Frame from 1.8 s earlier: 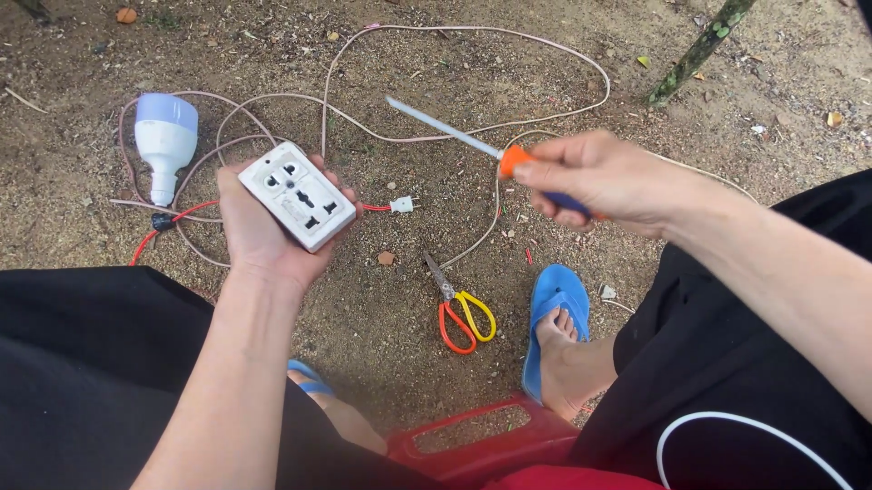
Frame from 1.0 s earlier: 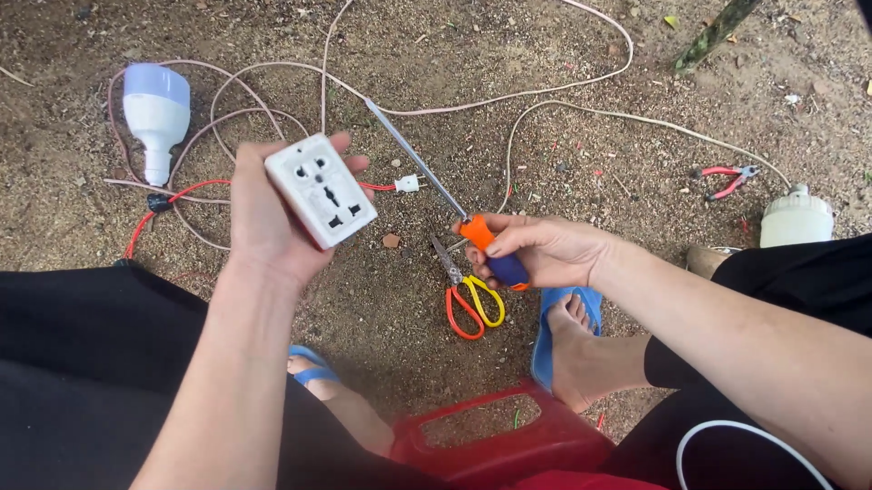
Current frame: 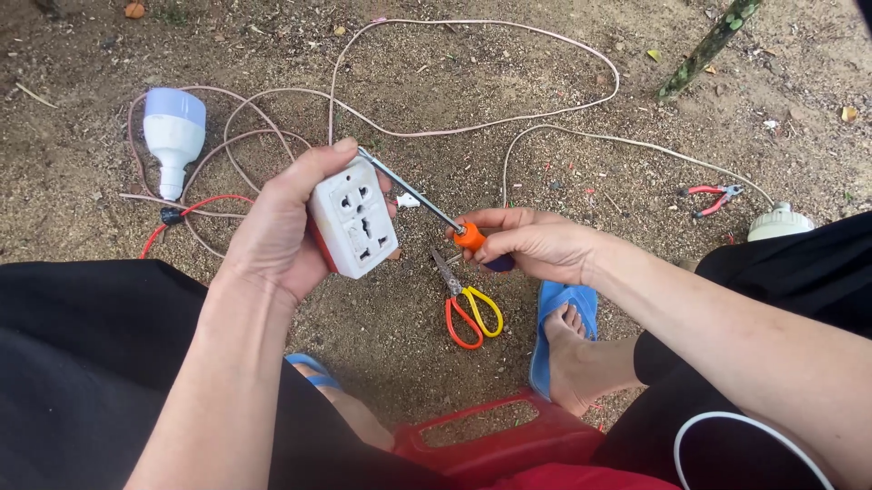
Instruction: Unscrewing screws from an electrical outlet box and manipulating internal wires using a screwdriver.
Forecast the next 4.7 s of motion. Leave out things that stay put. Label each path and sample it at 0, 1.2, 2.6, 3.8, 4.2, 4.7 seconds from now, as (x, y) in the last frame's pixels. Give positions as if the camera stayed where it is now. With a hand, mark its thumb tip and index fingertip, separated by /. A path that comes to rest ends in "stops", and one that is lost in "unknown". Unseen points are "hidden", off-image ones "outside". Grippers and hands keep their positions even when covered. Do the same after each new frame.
white and orange outlet box: (353, 218) (314, 230) (336, 277) (345, 290) (311, 210) (324, 255)
orange and blue screwdriver: (452, 225) (427, 225) (442, 273) (429, 283) (425, 227) (420, 227)
left hand: (356, 145)/(353, 168) (267, 179)/(332, 179) (347, 226)/(336, 253) (340, 257)/(347, 276) (286, 166)/(318, 172) (308, 205)/(331, 210)
right hand: (480, 257)/(450, 225) (464, 238)/(430, 223) (463, 265)/(465, 284) (437, 283)/(430, 310) (448, 219)/(430, 244) (455, 248)/(442, 205)

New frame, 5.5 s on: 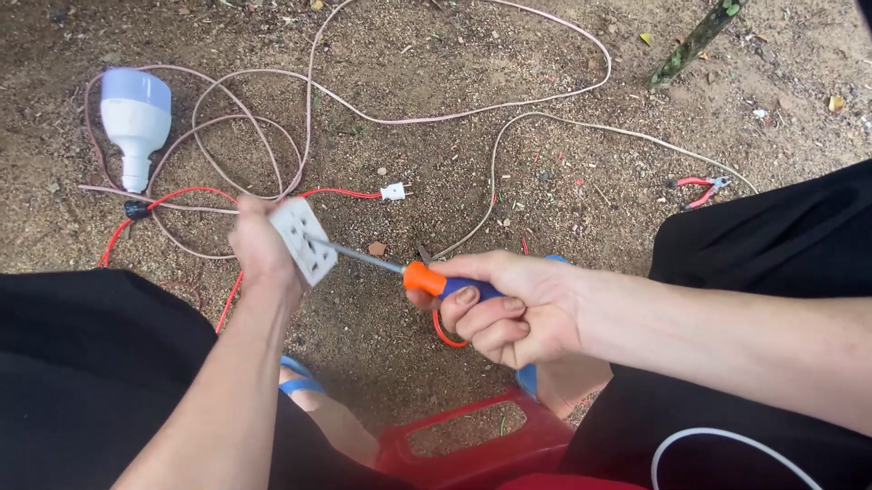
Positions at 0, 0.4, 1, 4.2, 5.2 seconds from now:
white and orange outlet box: (302, 241) (254, 186) (339, 226) (450, 205) (409, 287)
orange and blue screwdriver: (411, 274) (454, 175) (442, 191) hidden (334, 279)
left hand: (293, 200)/(309, 209) (203, 161)/(243, 139) (294, 191)/(331, 199) unknown
right hand: (431, 267)/(430, 297) (489, 164)/(479, 195) (456, 233)/(448, 225) (470, 234)/(459, 208) (423, 291)/(448, 264)

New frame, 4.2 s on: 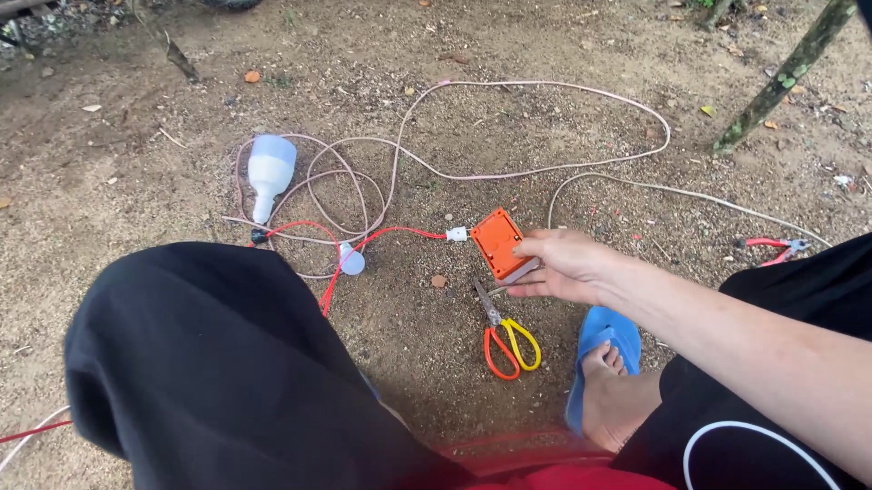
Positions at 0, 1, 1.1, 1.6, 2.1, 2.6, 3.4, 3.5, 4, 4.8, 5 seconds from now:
white and orange outlet box: (503, 245) (462, 322) stops
orange and blue screwdriver: hidden (398, 303) (416, 301) (487, 314) (501, 309) (490, 250) (666, 132) (658, 133) (474, 207) (470, 290) (486, 293)
red cord with white plug: (395, 229) (395, 229) (395, 229) (395, 229) (420, 159) (438, 203) (342, 173) (314, 168) (404, 341) (440, 356) (448, 362)
left hand: (16, 94)/(22, 100) (410, 311)/(402, 304) (428, 312)/(418, 304) (396, 246)/(385, 245) (378, 240)/(381, 244) (439, 274)/(453, 266) (158, 175)/(164, 178) (139, 174)/(132, 178) (417, 207)/(418, 239) (410, 241)/(415, 247) (402, 258)/(399, 251)
right hand: (512, 255)/(507, 239) (474, 317)/(499, 299) (457, 301)/(485, 312) (490, 334)/(491, 332) (505, 333)/(509, 328) (473, 235)/(462, 242) (631, 131)/(637, 128) (631, 133)/(631, 136) (462, 226)/(459, 223) (452, 303)/(452, 301) (473, 308)/(474, 306)

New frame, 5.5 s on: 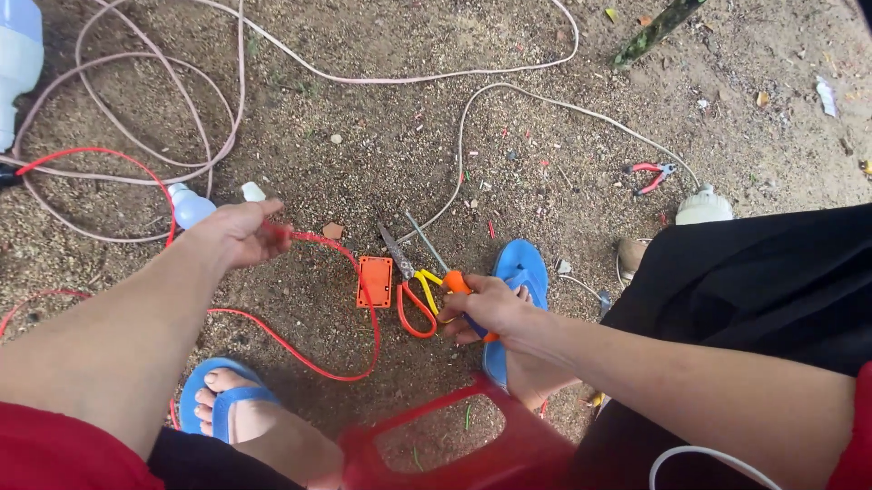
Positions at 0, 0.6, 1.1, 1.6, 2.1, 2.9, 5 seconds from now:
orange and blue screwdriver: (451, 278) (460, 274) (447, 250) (542, 69) (579, 108) (583, 112) (493, 236)
small white light bulb: (191, 207) (181, 199) (291, 158) (307, 113) (383, 120) (342, 100) (447, 229)
left hand: (276, 197)/(274, 218) (206, 216)/(207, 198) (280, 149)/(263, 141) (291, 150)/(350, 137) (385, 137)/(431, 158) (353, 145)/(364, 129) unknown
right hand: (444, 300)/(445, 290) (456, 294)/(462, 278) (441, 272)/(438, 257) (487, 104)/(452, 65) (513, 161)/(493, 120) (519, 170)/(497, 120) (505, 255)/(514, 243)

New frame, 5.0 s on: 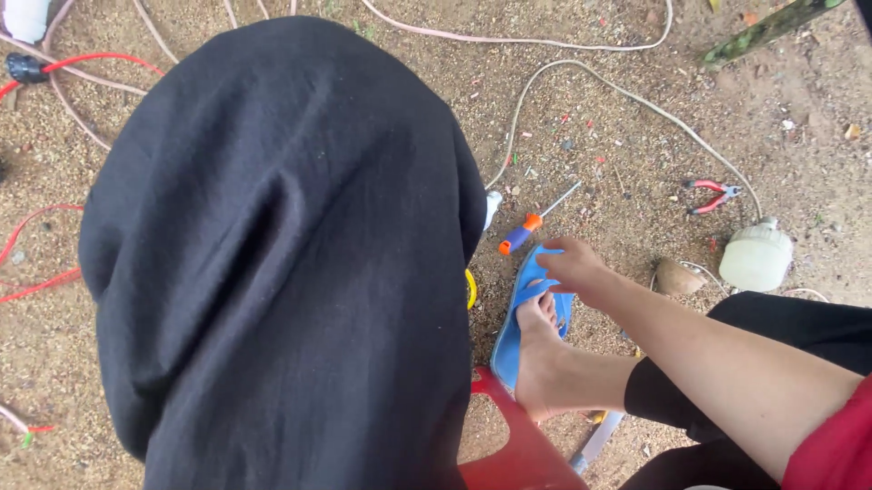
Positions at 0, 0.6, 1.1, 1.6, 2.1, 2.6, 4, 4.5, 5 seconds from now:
white and orange outlet box: (392, 268) (392, 268) (392, 268) (392, 268) (395, 257) (397, 220) (345, 233) (360, 233) (367, 251)
small yellow and red screwdriver: hidden hidden hidden (435, 136) (524, 259) (513, 241) (457, 287) (454, 261) (423, 248)
right hand: (537, 257)/(548, 244) (513, 226)/(505, 215) (626, 320)/(443, 325) (535, 261)/(537, 131) (531, 267)/(533, 283) (520, 253)/(511, 270) (445, 265)/(496, 311) (445, 247)/(503, 274) (445, 258)/(471, 266)

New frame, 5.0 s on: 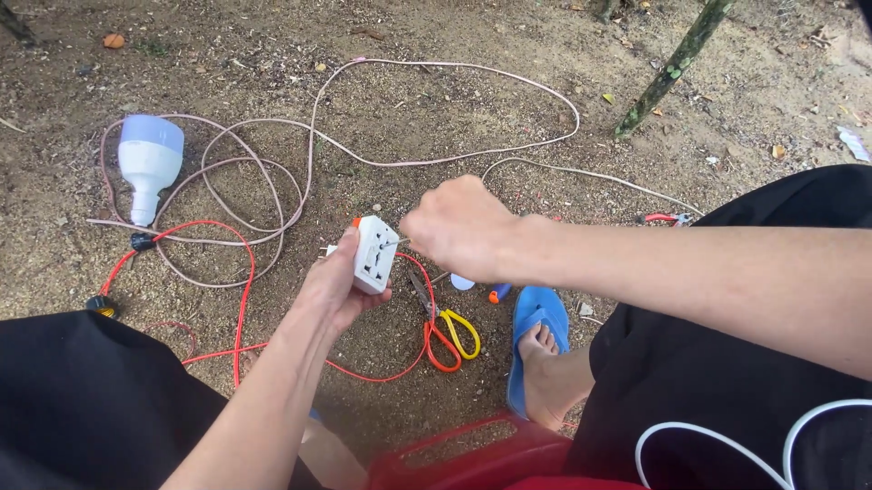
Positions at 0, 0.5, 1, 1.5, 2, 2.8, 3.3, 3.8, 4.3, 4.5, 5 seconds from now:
white and orange outlet box: (375, 253) (375, 242) (365, 227) (367, 230) (374, 239) (375, 250) (351, 218) (375, 236) (386, 259) (386, 268) (363, 186)
small yellow and red screwdriver: (405, 240) (432, 209) (424, 238) (417, 239) (425, 242) (409, 251) (420, 236) (412, 215) (410, 244) (416, 254) (434, 221)
left hand: (352, 231)/(373, 253) (349, 223)/(382, 236) (330, 205)/(377, 222) (331, 202)/(377, 220) (340, 203)/(378, 227) (344, 214)/(365, 248) (317, 185)/(357, 206) (349, 209)/(388, 235) (362, 224)/(383, 258) (364, 233)/(379, 267) (346, 153)/(363, 173)
right hand: (418, 241)/(436, 247) (429, 212)/(446, 218) (416, 230)/(413, 247) (407, 232)/(412, 242) (412, 235)/(416, 246) (420, 249)/(414, 269) (408, 230)/(415, 236) (430, 211)/(447, 225) (427, 240)/(451, 258) (429, 251)/(434, 273) (428, 212)/(414, 216)

